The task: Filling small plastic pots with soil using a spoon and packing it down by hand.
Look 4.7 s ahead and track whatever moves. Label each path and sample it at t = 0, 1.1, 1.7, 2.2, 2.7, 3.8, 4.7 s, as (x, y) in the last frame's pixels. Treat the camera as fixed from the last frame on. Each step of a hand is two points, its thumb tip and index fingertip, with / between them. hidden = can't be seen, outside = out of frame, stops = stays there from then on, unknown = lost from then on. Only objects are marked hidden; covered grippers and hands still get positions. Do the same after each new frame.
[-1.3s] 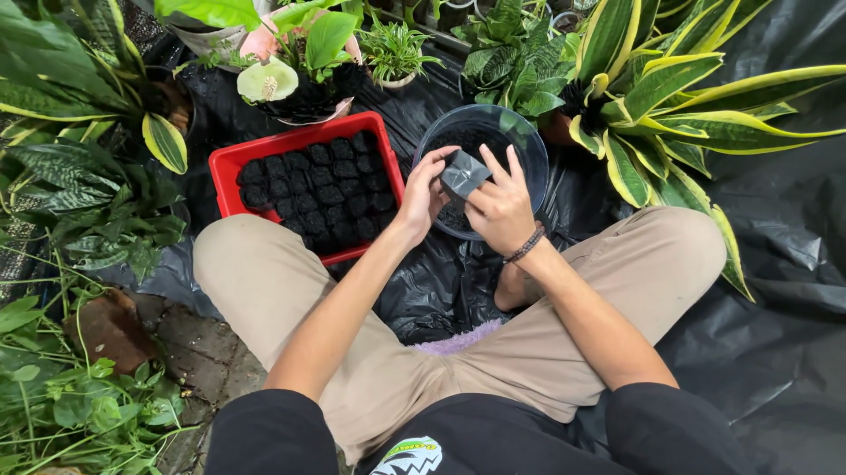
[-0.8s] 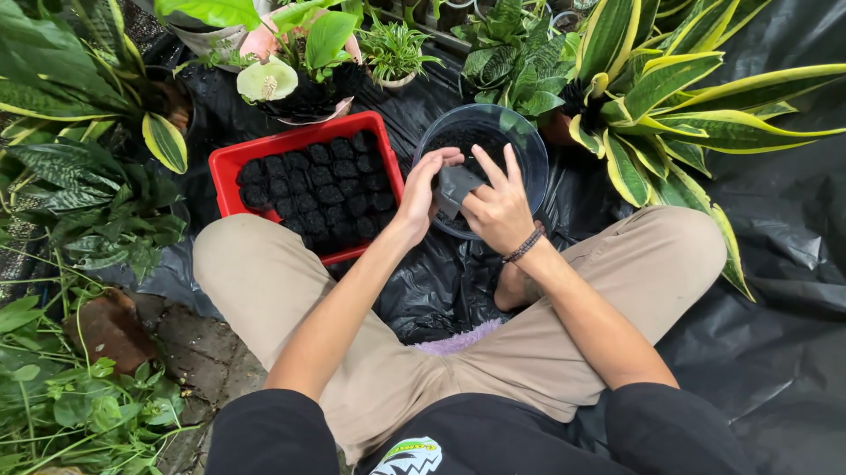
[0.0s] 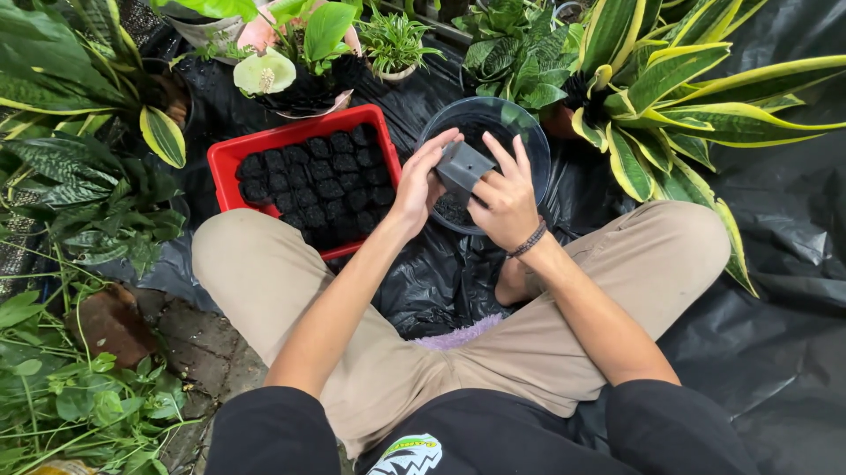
left hand: (438, 150)/(453, 131) (437, 145)/(458, 134) (440, 153)/(461, 135) (438, 149)/(452, 132) (435, 153)/(449, 132) (433, 152)/(441, 129) (439, 158)/(469, 146)

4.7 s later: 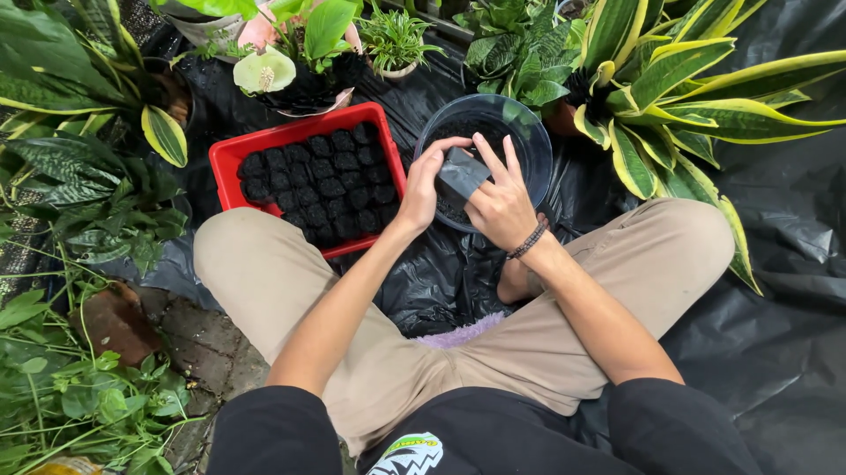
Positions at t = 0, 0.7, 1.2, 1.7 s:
small black plastic pot: (461, 175) (435, 163) stops
left hand: (440, 154)/(471, 141) (410, 143)/(435, 135) stops
right hand: (473, 186)/(452, 168) (501, 159)/(515, 169) (487, 170)/(502, 175) (501, 178)/(498, 168)

